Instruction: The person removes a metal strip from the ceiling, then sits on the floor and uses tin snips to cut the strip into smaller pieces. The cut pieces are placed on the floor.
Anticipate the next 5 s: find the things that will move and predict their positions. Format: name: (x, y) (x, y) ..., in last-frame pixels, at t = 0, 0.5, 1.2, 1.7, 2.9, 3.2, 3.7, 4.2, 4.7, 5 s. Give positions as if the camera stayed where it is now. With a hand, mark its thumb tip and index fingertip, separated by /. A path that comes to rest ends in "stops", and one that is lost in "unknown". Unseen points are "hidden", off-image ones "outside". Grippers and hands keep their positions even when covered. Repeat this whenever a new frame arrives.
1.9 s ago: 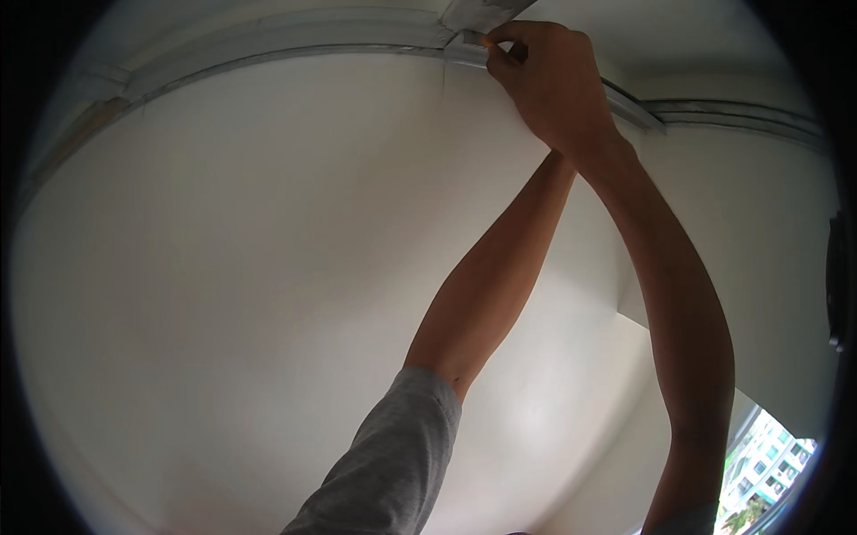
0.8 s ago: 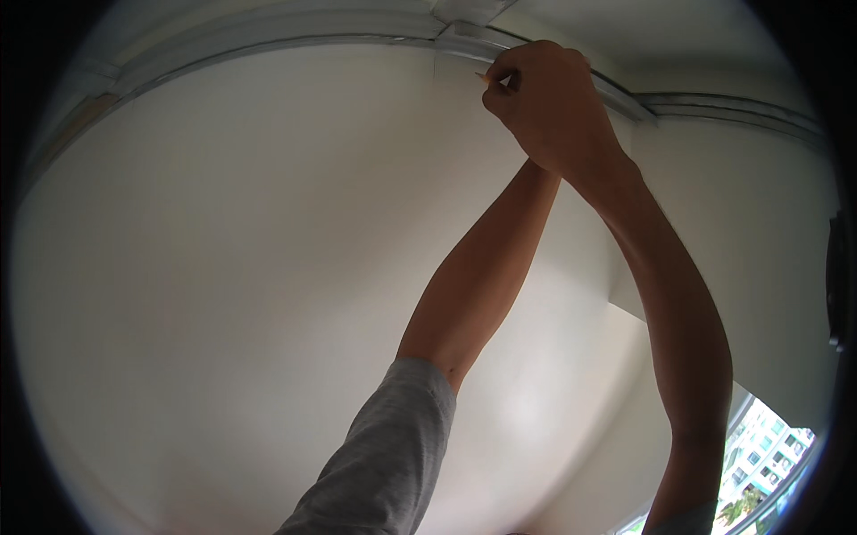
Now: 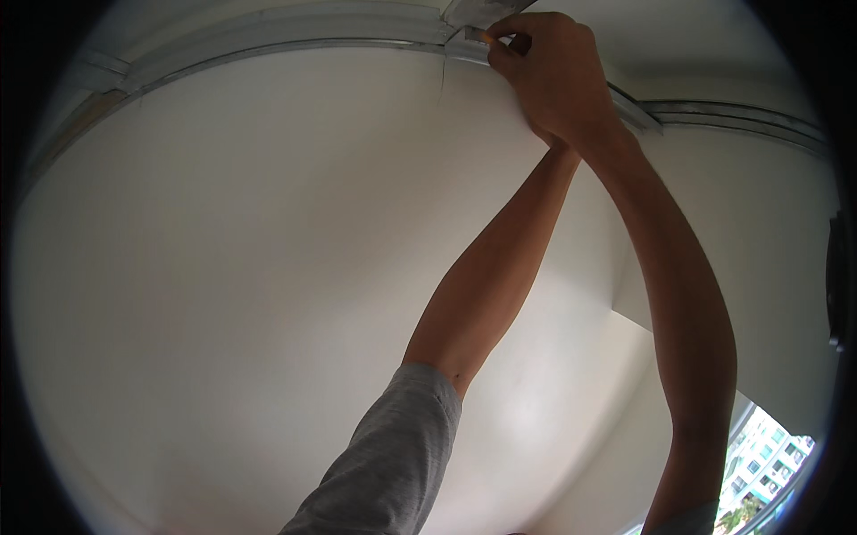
long grey metal channel strip: (475, 48) (475, 49) (543, 67) stops
short yellow pencil: (489, 39) (488, 39) (544, 29) (493, 26) (486, 25) (499, 26) (489, 31) hidden hidden hidden
left hand: (595, 74)/(581, 65) (596, 77)/(579, 66) (583, 78)/(559, 87) (578, 67)/(563, 76) (581, 71)/(557, 95) (582, 69)/(560, 93) (573, 79)/(557, 100) (579, 63)/(547, 78) (579, 66)/(561, 100) (579, 70)/(560, 98)
right hand: (498, 50)/(496, 35) (495, 54)/(493, 37) (552, 31)/(547, 23) (487, 20)/(487, 1) (495, 13)/(497, 19) outside/(515, 10) (503, 15)/(500, 23) outside (638, 90)/(633, 91) (632, 95)/(627, 93)

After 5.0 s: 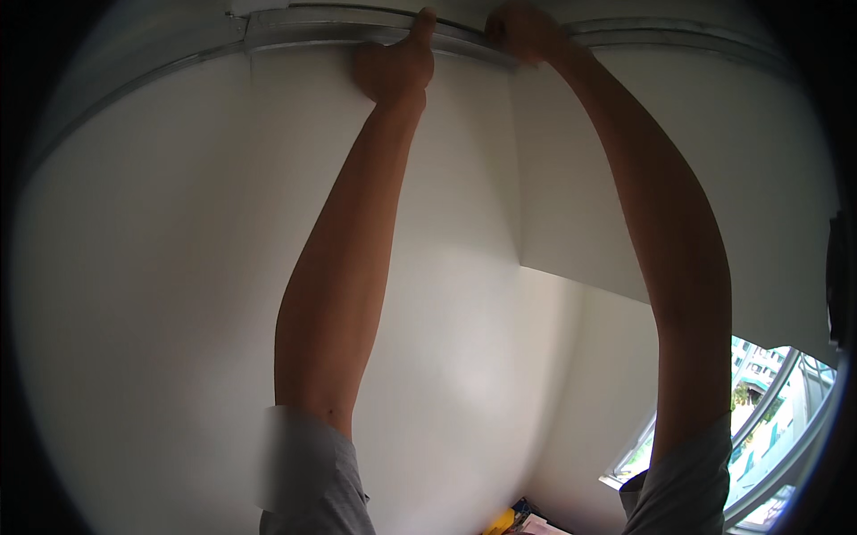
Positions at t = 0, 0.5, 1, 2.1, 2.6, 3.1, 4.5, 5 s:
long grey metal channel strip: (391, 28) (380, 23) (374, 18) (368, 13) (360, 11) (359, 12) (363, 17) (327, 220)
short yellow pencil: hidden hidden (511, 20) hidden (553, 24) (533, 43) (559, 79) (496, 451)
left hand: (429, 17)/(412, 53) outside/(403, 34) outside/(386, 19) outside/(380, 20) outside/(373, 15) outside/(374, 14) outside/(366, 27) (298, 229)/(269, 199)
right hand: (502, 33)/(496, 33) (493, 23)/(490, 24) (504, 3)/(508, 8) (491, 13)/(489, 15) (555, 21)/(550, 13) (534, 45)/(534, 37) (562, 85)/(562, 72) (498, 457)/(501, 448)

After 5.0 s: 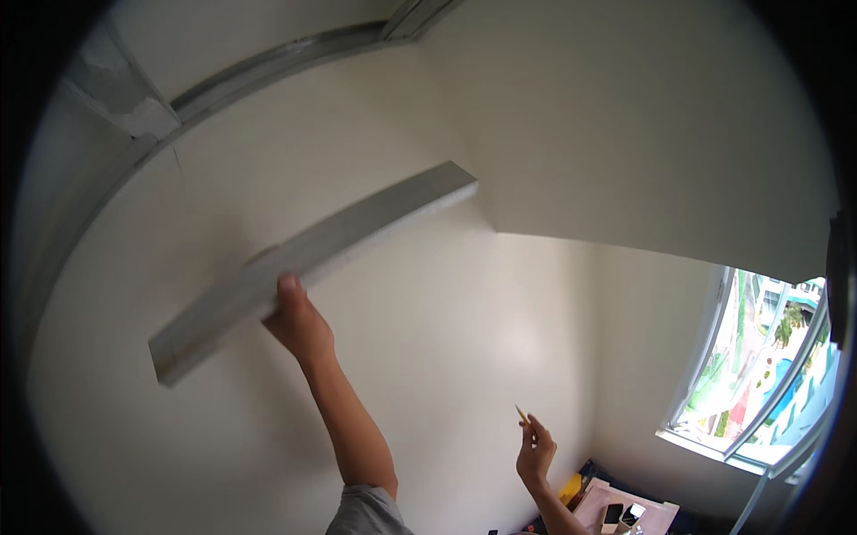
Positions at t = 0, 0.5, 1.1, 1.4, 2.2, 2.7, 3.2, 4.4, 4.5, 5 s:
long grey metal channel strip: (303, 257) (315, 452) outside outside outside hidden hidden hidden hidden hidden
short yellow pencil: (525, 419) (547, 461) outside outside outside outside outside hidden hidden hidden
left hand: (277, 273)/(258, 252) (299, 485)/(275, 447) outside outside outside unknown
right hand: (527, 424)/(530, 414) (546, 465)/(548, 457) outside outside outside outside outside unknown

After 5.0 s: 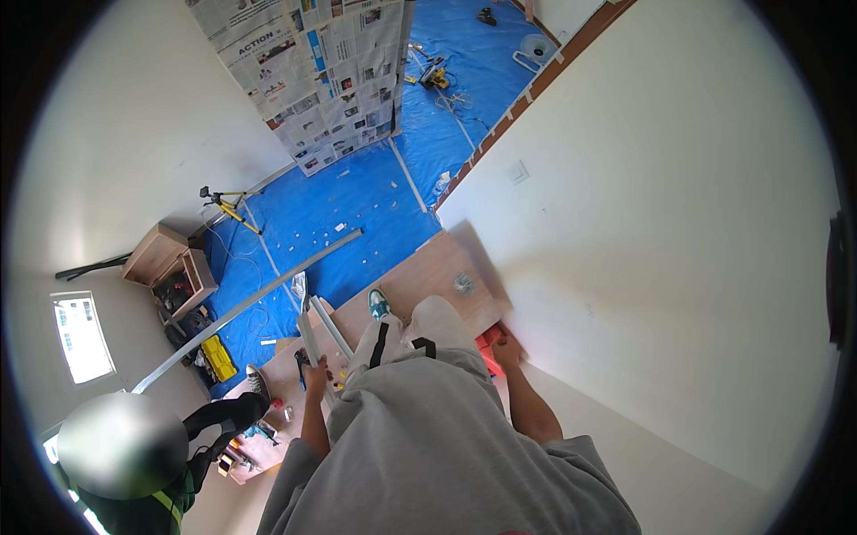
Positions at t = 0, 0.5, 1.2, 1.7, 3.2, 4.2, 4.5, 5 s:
long grey metal channel strip: (316, 361) (304, 383) (329, 408) (347, 408) (396, 423) (406, 403) (443, 403) (414, 408)
short yellow pencil: (501, 330) (486, 295) (484, 302) (488, 323) (421, 268) hidden hidden hidden
left hand: (323, 355)/(326, 364) (311, 371)/(317, 381) (342, 406)/(344, 420) (359, 403)/(362, 416) (386, 411)/(397, 414) (406, 392)/(417, 396) (442, 392)/(453, 393) (413, 403)/(423, 403)
right hand: (491, 342)/(496, 341) (482, 303)/(483, 300) (484, 309)/(489, 304) (484, 320)/(488, 317) (422, 269)/(442, 270) (422, 234)/(418, 227) (379, 224)/(366, 218) (423, 275)/(403, 271)

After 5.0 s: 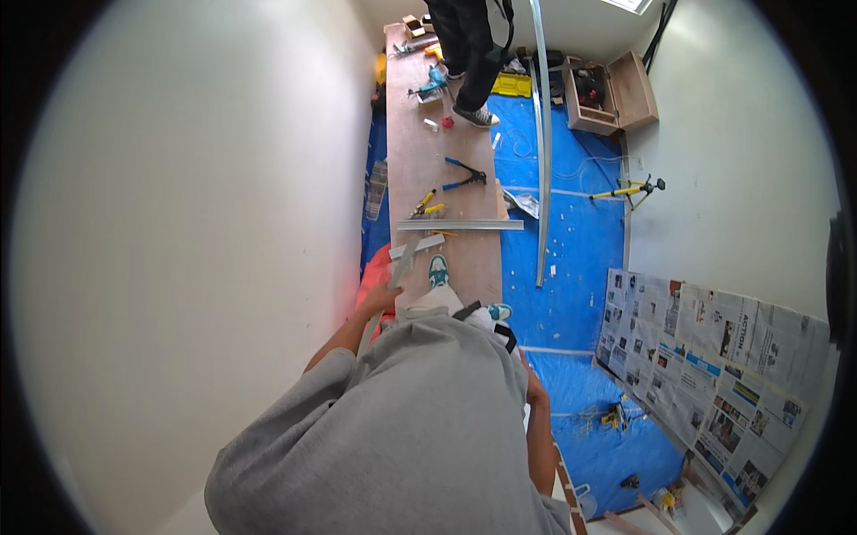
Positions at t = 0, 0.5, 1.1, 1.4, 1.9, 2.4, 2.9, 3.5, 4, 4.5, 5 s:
long grey metal channel strip: (394, 284) (355, 294) (410, 259) (404, 228) (371, 187) (386, 179) (392, 180) stops
yellow-handled tin snips: (424, 207) (424, 207) (424, 207) (424, 207) (422, 211) (430, 191) (434, 190) stops
left hand: (401, 288)/(392, 293) (365, 290)/(361, 296) (412, 264)/(403, 270) (415, 222)/(406, 224) (383, 186)/(377, 194) (396, 172)/(391, 181) (404, 175)/(398, 185) (403, 169)/(405, 184) (407, 175)/(404, 176) (408, 180)/(406, 174) (403, 183)/(401, 179)
right hand: (508, 371)/(518, 350) (521, 350)/(529, 326) (485, 244)/(482, 236) (439, 214)/(438, 202) (438, 212)/(426, 198) (434, 201)/(442, 199) (432, 199)/(432, 199) (432, 196)/(432, 198) (435, 202)/(432, 195) (430, 205)/(433, 193) (438, 206)/(439, 185)

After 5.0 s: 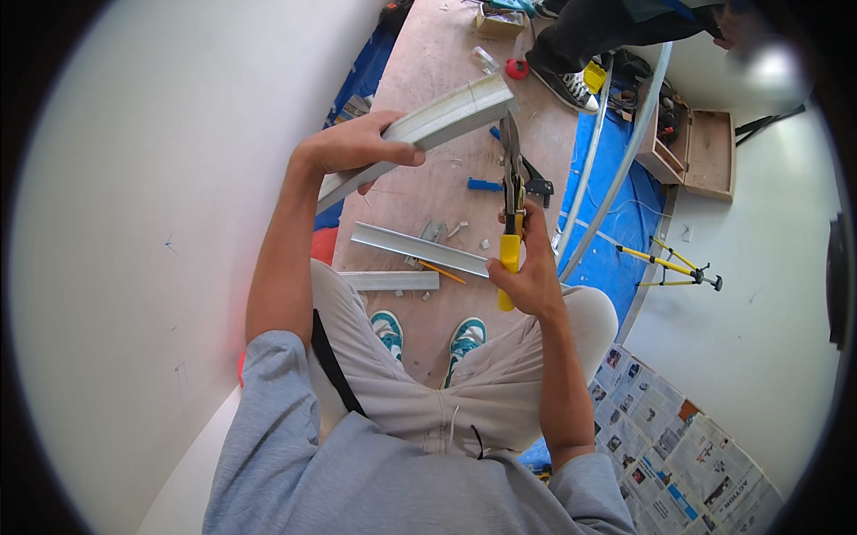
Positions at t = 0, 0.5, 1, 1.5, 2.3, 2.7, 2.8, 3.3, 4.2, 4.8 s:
long grey metal channel strip: (382, 147) (379, 154) (378, 132) (378, 132) (377, 136) (373, 138) (373, 137) stops
left hand: (418, 162)/(410, 144) (430, 163)/(414, 145) (454, 145)/(433, 121) (464, 150)/(429, 122) (465, 153)/(425, 125) (458, 151)/(424, 125) (459, 151)/(424, 125) (457, 151)/(422, 121) (455, 154)/(421, 130) (450, 150)/(417, 133)
right hand: (492, 264)/(512, 204) (500, 261)/(519, 204) (491, 258)/(515, 211) (476, 250)/(504, 209) (483, 255)/(506, 211) (483, 255)/(506, 209) (483, 255)/(507, 209) (486, 252)/(509, 206) (487, 257)/(509, 215) (479, 254)/(502, 215)

